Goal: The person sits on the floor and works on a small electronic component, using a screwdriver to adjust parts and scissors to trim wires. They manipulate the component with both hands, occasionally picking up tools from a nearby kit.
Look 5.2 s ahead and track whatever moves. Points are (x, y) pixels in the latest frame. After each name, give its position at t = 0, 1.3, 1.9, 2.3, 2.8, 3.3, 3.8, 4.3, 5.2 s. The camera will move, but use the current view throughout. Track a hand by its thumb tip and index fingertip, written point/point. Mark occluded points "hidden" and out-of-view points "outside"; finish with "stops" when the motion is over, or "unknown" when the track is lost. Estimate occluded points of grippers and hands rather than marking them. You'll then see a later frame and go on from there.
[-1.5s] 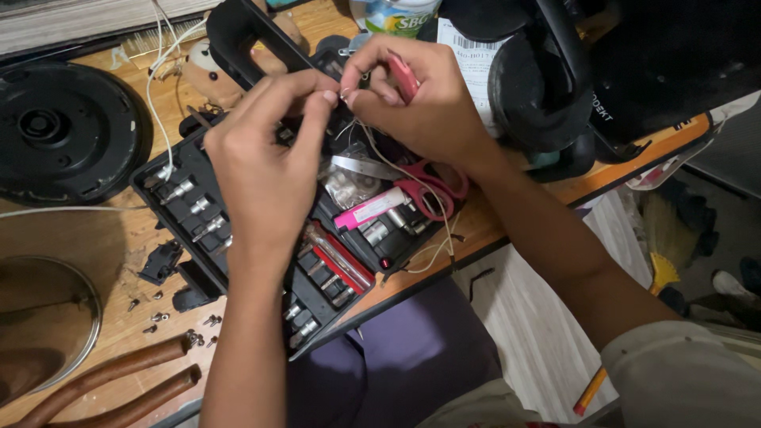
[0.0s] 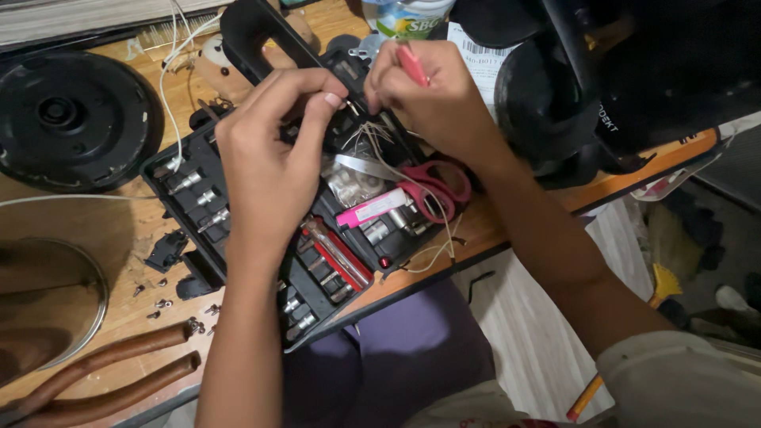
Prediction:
pink utility knife: (415, 69) (415, 94) (406, 94) (412, 95) (409, 95) (407, 96) (410, 96) (410, 100) (407, 92)
small component with white wires: (369, 128) (360, 129) (354, 133) (364, 130) (366, 131) (359, 129) (368, 133) (354, 131) (351, 126)
right hand: (382, 82)/(381, 101) (357, 108)/(364, 82) (354, 118)/(352, 108) (360, 110)/(358, 109) (359, 115)/(366, 112) (357, 113)/(352, 108) (357, 114)/(361, 107) (353, 115)/(347, 108) (352, 100)/(347, 102)

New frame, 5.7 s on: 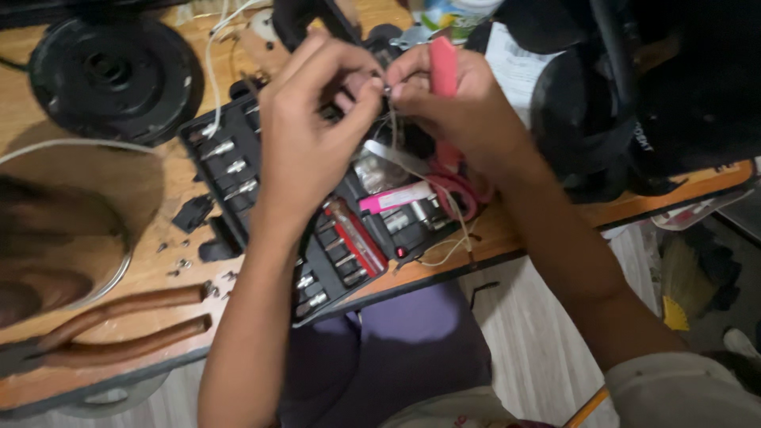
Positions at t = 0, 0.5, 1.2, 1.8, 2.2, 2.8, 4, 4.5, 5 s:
pink utility knife: (445, 93) (440, 86) (443, 107) (450, 113) (443, 131) (448, 127) (455, 104) stops
small component with white wires: (392, 115) (393, 117) (392, 120) (399, 137) (409, 150) (413, 151) (399, 127) stops
left hand: (374, 81)/(367, 74) (377, 82)/(363, 78) (368, 88)/(366, 84) (376, 101)/(376, 100) (391, 122)/(389, 118) (398, 130)/(398, 123) (378, 102)/(372, 95) (381, 106)/(378, 90) (374, 101)/(368, 88)
right hand: (393, 96)/(392, 89) (396, 88)/(394, 86) (396, 100)/(395, 101) (404, 122)/(402, 112) (405, 131)/(414, 126) (410, 134)/(400, 135) (400, 114)/(399, 100) (406, 112)/(405, 89) (396, 106)/(395, 103)

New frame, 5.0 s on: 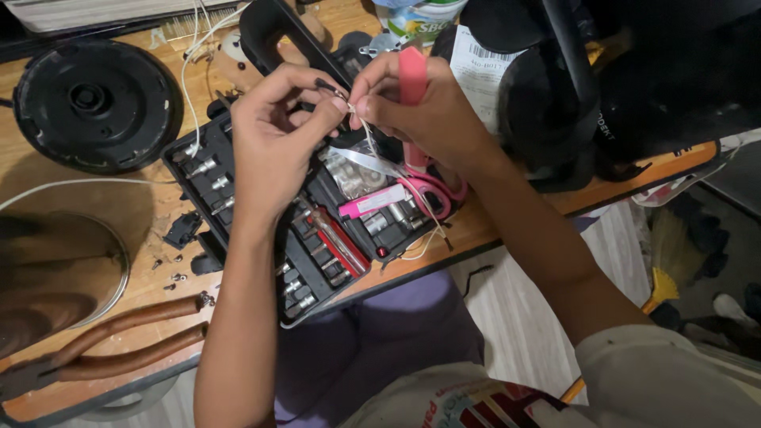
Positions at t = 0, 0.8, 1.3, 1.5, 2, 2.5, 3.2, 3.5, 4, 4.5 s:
small component with white wires: (364, 125) (369, 125) (371, 124) (372, 125) (372, 126) (379, 125) (382, 128) (378, 128) (380, 127) (387, 121)
left hand: (338, 102)/(331, 89) (342, 103)/(340, 91) (343, 99)/(343, 87) (342, 100)/(344, 91) (336, 94)/(331, 88) (330, 94)/(330, 88) (339, 105)/(331, 100) (339, 108)/(334, 105) (341, 102)/(341, 104) (351, 105)/(355, 87)

